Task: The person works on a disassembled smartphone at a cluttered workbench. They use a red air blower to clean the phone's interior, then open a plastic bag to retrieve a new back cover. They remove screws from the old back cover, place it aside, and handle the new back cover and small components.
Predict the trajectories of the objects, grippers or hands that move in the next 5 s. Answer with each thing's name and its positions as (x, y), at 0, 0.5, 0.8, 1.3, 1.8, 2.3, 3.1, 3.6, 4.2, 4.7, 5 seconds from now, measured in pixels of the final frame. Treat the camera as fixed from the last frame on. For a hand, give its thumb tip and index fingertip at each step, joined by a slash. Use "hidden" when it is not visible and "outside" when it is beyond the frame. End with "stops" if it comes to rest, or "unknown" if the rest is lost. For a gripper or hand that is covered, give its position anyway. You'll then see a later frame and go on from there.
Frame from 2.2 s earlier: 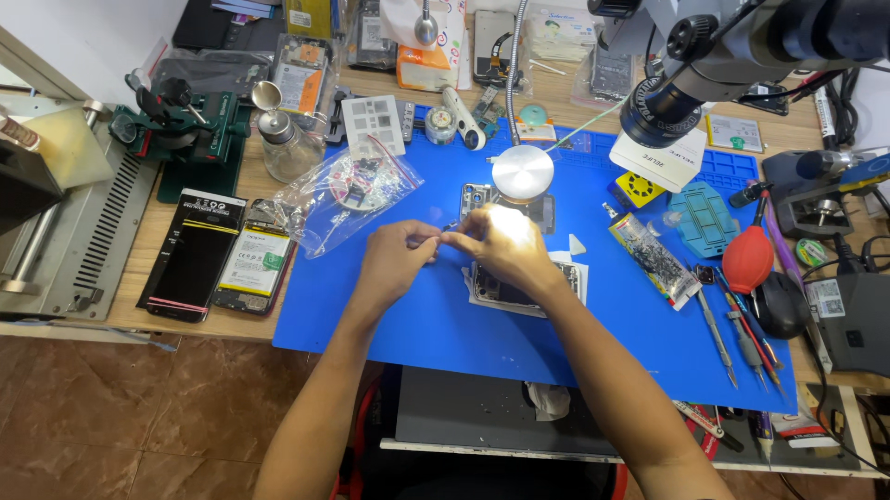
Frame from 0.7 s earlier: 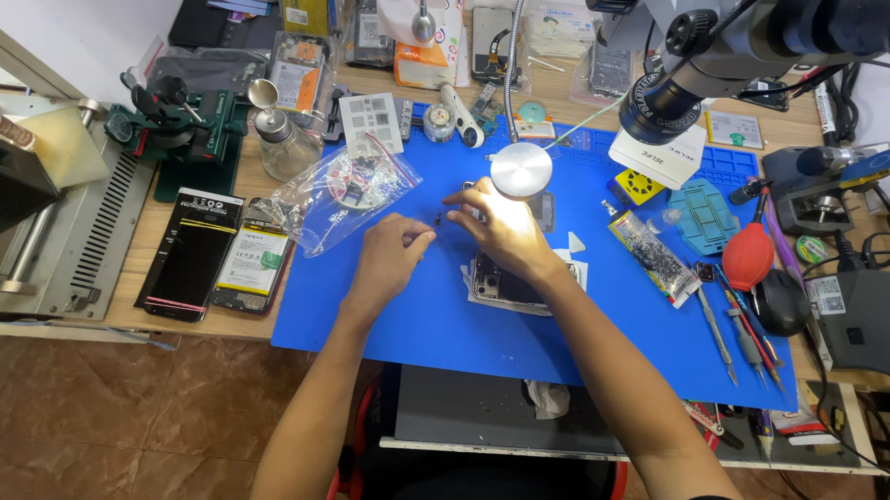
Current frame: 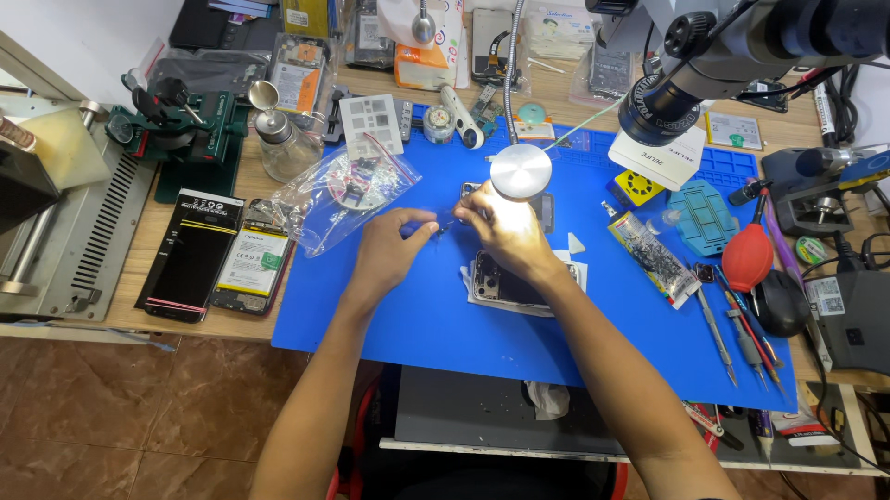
right hand: (457, 211)/(461, 210) (452, 224)/(456, 218) (454, 221)/(457, 219) (459, 224)/(462, 223) (451, 230)/(457, 226) (452, 230)/(458, 226) (452, 227)/(457, 226) (456, 223)/(460, 218) stops

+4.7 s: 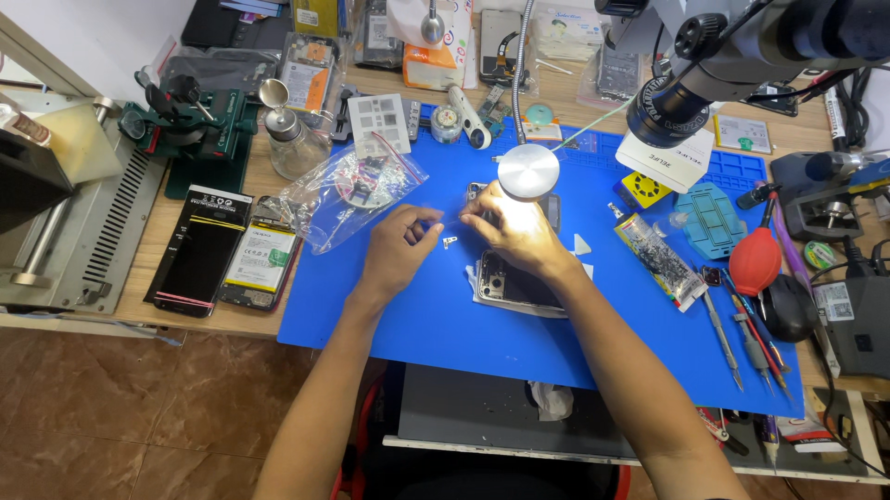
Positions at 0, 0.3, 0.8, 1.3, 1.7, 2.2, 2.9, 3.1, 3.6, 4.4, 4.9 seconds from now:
white phone back cover: (537, 210) (537, 210) (514, 207) (520, 214) (528, 212) (527, 206) (529, 204) (526, 203) (529, 206) (533, 202) (534, 196)
small clear plastic bag: (451, 218) (449, 218) (436, 195) (441, 194) (446, 190) (449, 185) (444, 197) stops
left hand: (439, 226)/(439, 220) (435, 221)/(437, 218) (420, 217)/(410, 193) (415, 215)/(409, 194) (412, 212)/(400, 185) (407, 213)/(400, 187) (397, 211)/(399, 199) (422, 210)/(428, 196) (511, 207)/(502, 203) (505, 222)/(496, 160) (503, 212)/(491, 165)
right hand: (466, 219)/(470, 217) (466, 220)/(467, 210) (542, 234)/(550, 192) (557, 207)/(550, 193) (559, 198)/(550, 184) (538, 236)/(543, 190) (558, 178)/(537, 206) (556, 176)/(532, 202) (551, 178)/(526, 197) (558, 168)/(536, 201) (576, 190)/(588, 164)

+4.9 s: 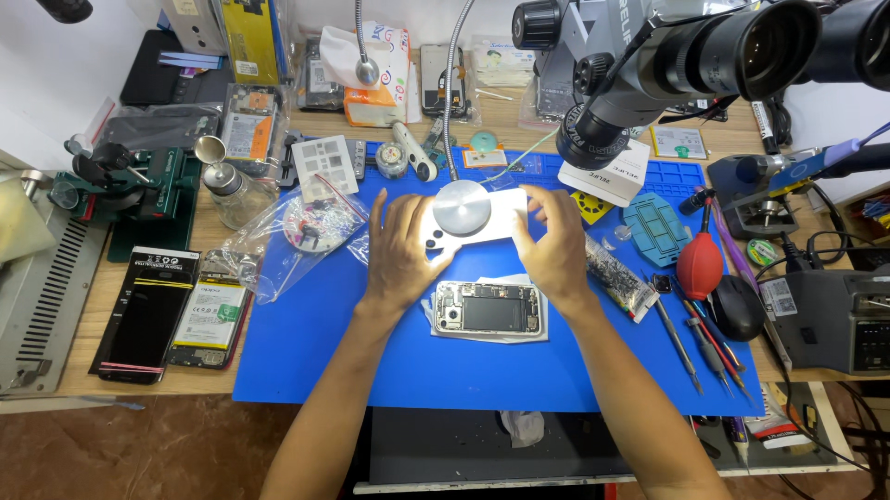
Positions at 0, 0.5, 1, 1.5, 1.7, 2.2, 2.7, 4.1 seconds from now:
left hand: (452, 241)/(432, 199) (453, 245)/(438, 213) (460, 246)/(439, 216) (456, 246)/(436, 215) (459, 246)/(438, 225) (465, 245)/(438, 216) (466, 246)/(439, 216) (472, 253)/(443, 213)
right hand: (518, 215)/(525, 189) (526, 207)/(511, 253) (521, 209)/(511, 252) (488, 229)/(489, 220) (489, 227)/(496, 223) (486, 235)/(495, 241) (479, 243)/(486, 243) (522, 232)/(519, 234)

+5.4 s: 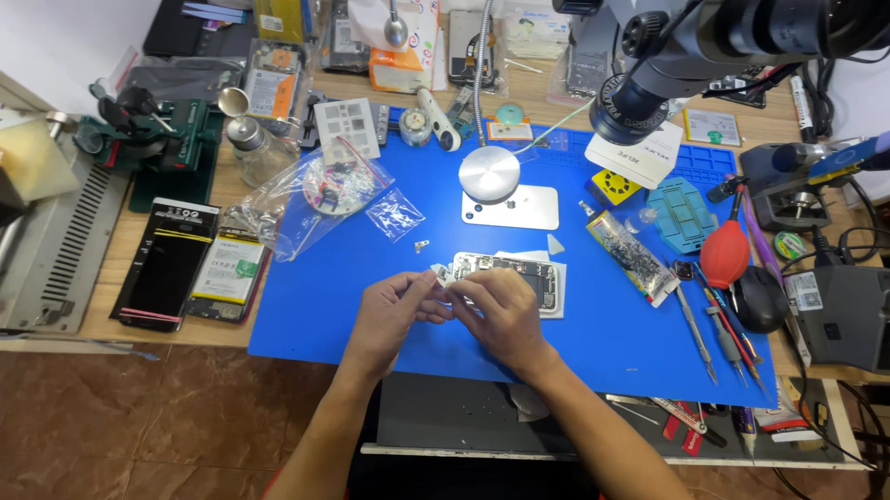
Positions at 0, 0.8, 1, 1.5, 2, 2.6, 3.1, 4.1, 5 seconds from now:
small white square backing piece: (442, 274) (421, 289) (419, 285) (398, 282) (437, 270) (431, 261) (425, 260) (426, 252) (392, 252)
tiny square metal phone component: (444, 275) (422, 290) (419, 287) (399, 283) (438, 272) (433, 261) (425, 260) (428, 252) (391, 252)
left hand: (432, 272)/(444, 286) (413, 281)/(415, 287) (408, 280)/(411, 283) (386, 284)/(392, 286) (427, 273)/(432, 278) (425, 261)/(432, 264) (416, 259)/(419, 259) (421, 248)/(423, 249) (381, 252)/(386, 253)
right hand: (449, 290)/(449, 284) (433, 301)/(429, 301) (436, 301)/(425, 297) (437, 300)/(427, 292) (450, 282)/(449, 270) (438, 265)/(440, 259) (441, 263)/(443, 259) (443, 241)/(454, 247) (464, 229)/(456, 227)

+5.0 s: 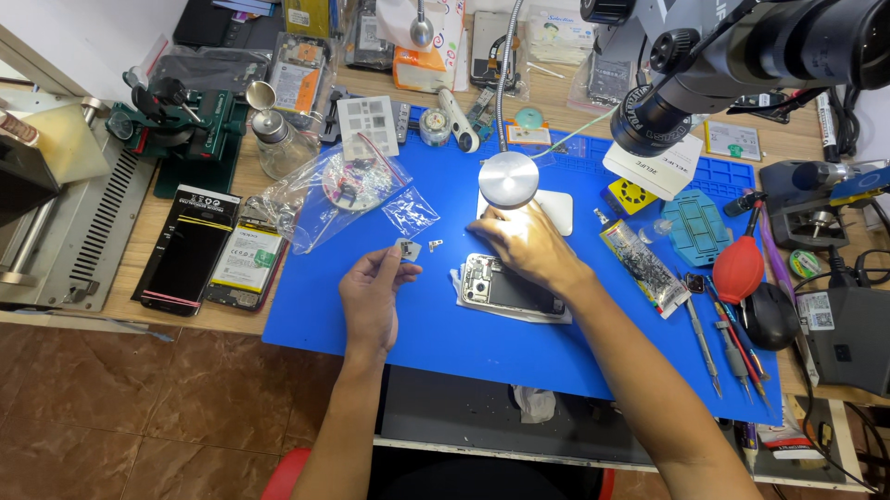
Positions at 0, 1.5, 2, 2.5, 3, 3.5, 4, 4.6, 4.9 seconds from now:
small white square backing piece: (409, 250) (441, 245) (449, 252) (460, 253) (443, 248) (414, 248) (433, 249) (398, 236) hidden
tiny square metal phone component: (407, 250) (449, 243) (460, 243) (472, 245) (480, 240) stops
left hand: (399, 250)/(403, 251) (437, 242)/(447, 251) (442, 250)/(449, 255) (451, 250)/(454, 254) (434, 246)/(440, 248) (402, 246)/(408, 242) (421, 249)/(427, 244) (392, 237)/(397, 233) (404, 206)/(408, 202)
right hand: (480, 231)/(473, 229) (458, 251)/(454, 254) (470, 239)/(467, 242) (479, 242)/(481, 242) (489, 238)/(492, 239) (486, 231)/(491, 233) (491, 225)/(492, 225) (445, 263)/(447, 253) (505, 248)/(506, 239)

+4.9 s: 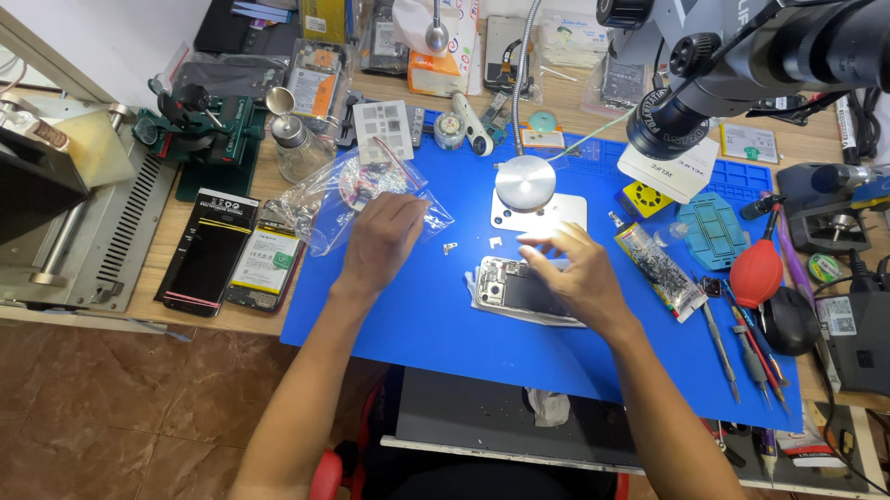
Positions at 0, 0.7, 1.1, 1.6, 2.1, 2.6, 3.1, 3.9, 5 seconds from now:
left hand: (419, 209)/(424, 205) (406, 219)/(409, 212) (396, 211)/(400, 208) (419, 230)/(417, 231) (442, 250)/(440, 240) (436, 238)/(442, 236) (447, 250)/(447, 252) (509, 281)/(476, 309) (403, 231)/(391, 265)
right hand: (521, 251)/(521, 242) (462, 226)/(466, 217) (452, 224)/(459, 221) (516, 231)/(521, 230) (582, 260)/(585, 259) (600, 265)/(597, 264) stops

